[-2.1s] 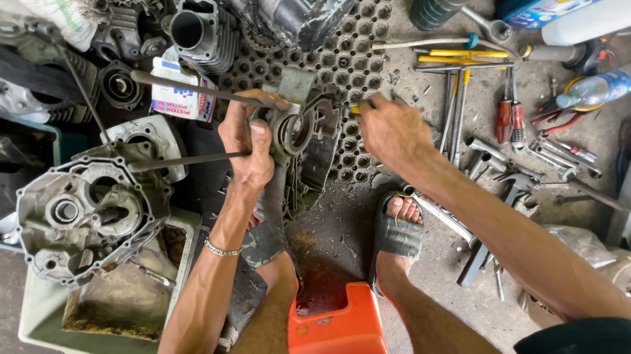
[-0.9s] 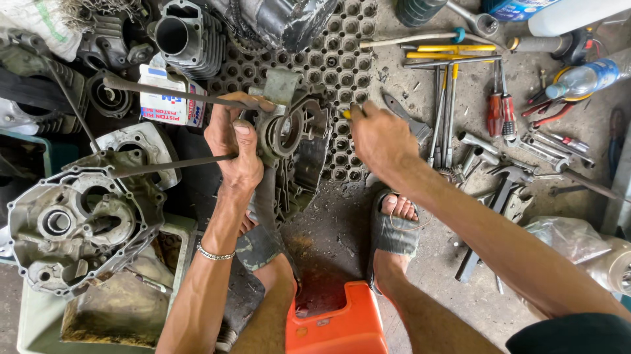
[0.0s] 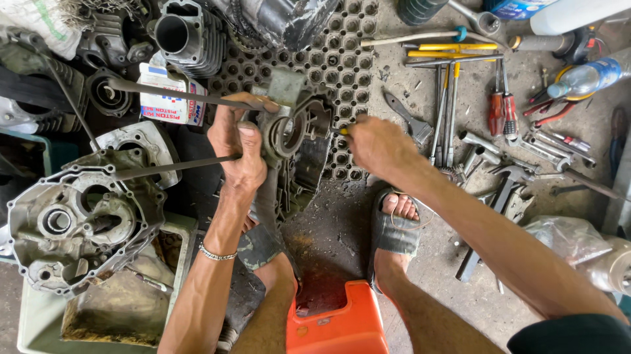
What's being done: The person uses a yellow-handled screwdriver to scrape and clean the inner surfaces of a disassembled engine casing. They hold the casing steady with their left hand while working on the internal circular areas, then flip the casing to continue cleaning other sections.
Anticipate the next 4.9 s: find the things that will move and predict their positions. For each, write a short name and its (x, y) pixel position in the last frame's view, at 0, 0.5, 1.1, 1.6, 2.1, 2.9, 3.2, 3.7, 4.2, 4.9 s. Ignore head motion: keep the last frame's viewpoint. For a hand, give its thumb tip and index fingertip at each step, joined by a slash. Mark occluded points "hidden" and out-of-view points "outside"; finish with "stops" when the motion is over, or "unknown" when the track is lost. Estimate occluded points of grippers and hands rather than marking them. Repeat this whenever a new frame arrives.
yellow-handled scraping tool: (346, 131) (350, 120) (349, 124) (347, 137) (342, 123) (325, 191) (328, 186) (323, 185) (324, 177) hidden
left hand: (246, 127)/(262, 108) (248, 129)/(266, 107) (260, 130)/(277, 111) (266, 129)/(284, 112) (254, 128)/(277, 110) (258, 138)/(278, 117) (258, 143)/(275, 122) (264, 145)/(283, 121) (278, 149)/(296, 124) (281, 153)/(297, 126)
right hand: (355, 141)/(357, 142) (356, 129)/(359, 133) (354, 135)/(354, 125) (349, 149)/(346, 139) (344, 135)/(347, 130) (328, 203)/(324, 196) (328, 197)/(328, 189) (341, 204)/(341, 195) (348, 187)/(341, 184) (334, 190)/(331, 187)

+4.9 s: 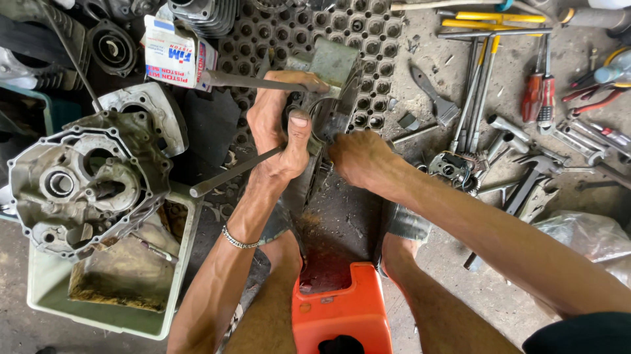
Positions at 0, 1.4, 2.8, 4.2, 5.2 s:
yellow-handled scraping tool: hidden (346, 160) (334, 131) (338, 135) (362, 133)
left hand: (301, 121)/(320, 90) (291, 111)/(311, 85) (289, 111)/(309, 84) (282, 107)/(304, 81) (280, 107)/(302, 81)
right hand: (348, 167)/(345, 163) (351, 168)/(349, 158) (330, 144)/(340, 133) (336, 147)/(345, 137) (362, 140)/(370, 137)

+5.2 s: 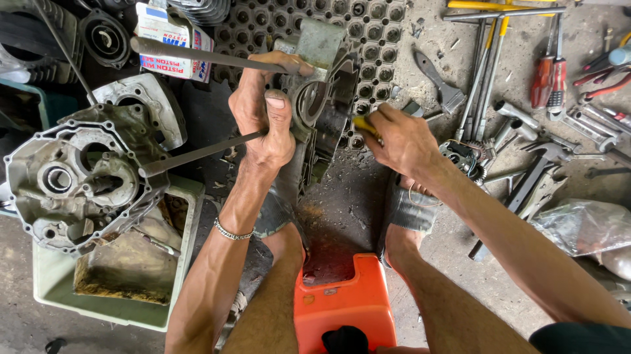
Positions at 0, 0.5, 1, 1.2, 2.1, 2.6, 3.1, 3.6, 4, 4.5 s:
grey engine casing half with long studs: (315, 110) (319, 110) (317, 109) (312, 110) (313, 110) (314, 109) (303, 122) (312, 142) (313, 148) (314, 130)
yellow-handled scraping tool: (364, 124) (369, 142) (360, 138) (360, 147) (360, 147) (360, 135) (407, 147) (394, 147) (401, 147) (396, 142)
left hand: (275, 98)/(298, 70) (279, 97)/(302, 70) (277, 99)/(300, 71) (273, 100)/(297, 71) (273, 100)/(300, 70) (275, 98)/(303, 74) (399, 207)/(399, 175) (343, 206)/(378, 198) (357, 206)/(377, 185) (331, 202)/(363, 169)
right hand: (364, 132)/(373, 128) (364, 148)/(374, 147) (356, 141)/(362, 144) (357, 148)/(366, 151) (357, 153)/(365, 155) (354, 136)/(360, 136) (398, 141)/(405, 143) (373, 158)/(399, 135) (371, 162)/(407, 135) (369, 146)/(397, 135)

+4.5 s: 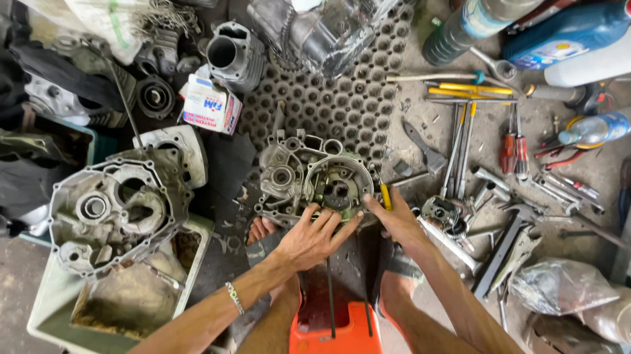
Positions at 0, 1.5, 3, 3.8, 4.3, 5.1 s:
grey engine casing half with long studs: (317, 183) (302, 198) (296, 189) stops
yellow-handled scraping tool: (385, 196) (399, 213) (395, 230) (389, 242) (388, 199) (385, 143)
left hand: (329, 247)/(358, 217) (271, 139)/(281, 148) (258, 138)/(263, 161) (255, 138)/(259, 165) (257, 136)/(258, 153) (270, 144)/(254, 145)
right hand: (362, 198)/(387, 190) (387, 186)/(387, 184) (352, 216)/(352, 216) (343, 235)/(343, 240) (351, 211)/(347, 214) (350, 157)/(342, 162)

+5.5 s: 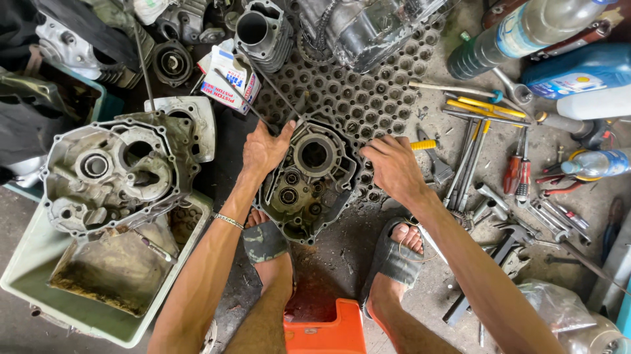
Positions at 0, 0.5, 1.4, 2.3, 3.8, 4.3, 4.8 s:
yellow-handled scraping tool: (406, 147) (404, 139) (404, 142) (408, 147) (409, 197) (406, 205) (406, 202)
right hand: (373, 155)/(363, 159) (370, 150)/(360, 153) (372, 151)/(362, 156) (375, 160)/(365, 162) (376, 181)/(367, 179) (375, 189)/(364, 187) (371, 188)/(363, 188)

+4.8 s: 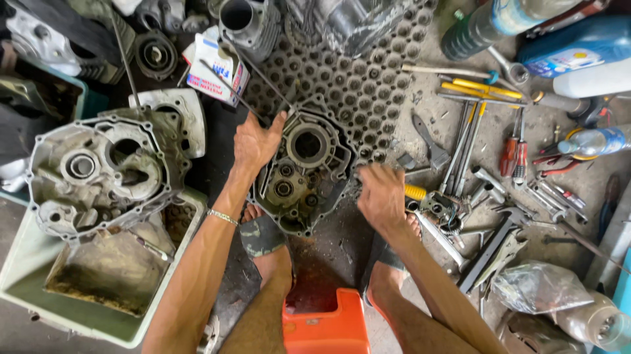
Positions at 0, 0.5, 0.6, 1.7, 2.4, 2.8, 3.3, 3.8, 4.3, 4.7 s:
yellow-handled scraping tool: (402, 189) (404, 186) (404, 193) (402, 205) (401, 199) (403, 199) (404, 193) (418, 161) (403, 157) (407, 162)

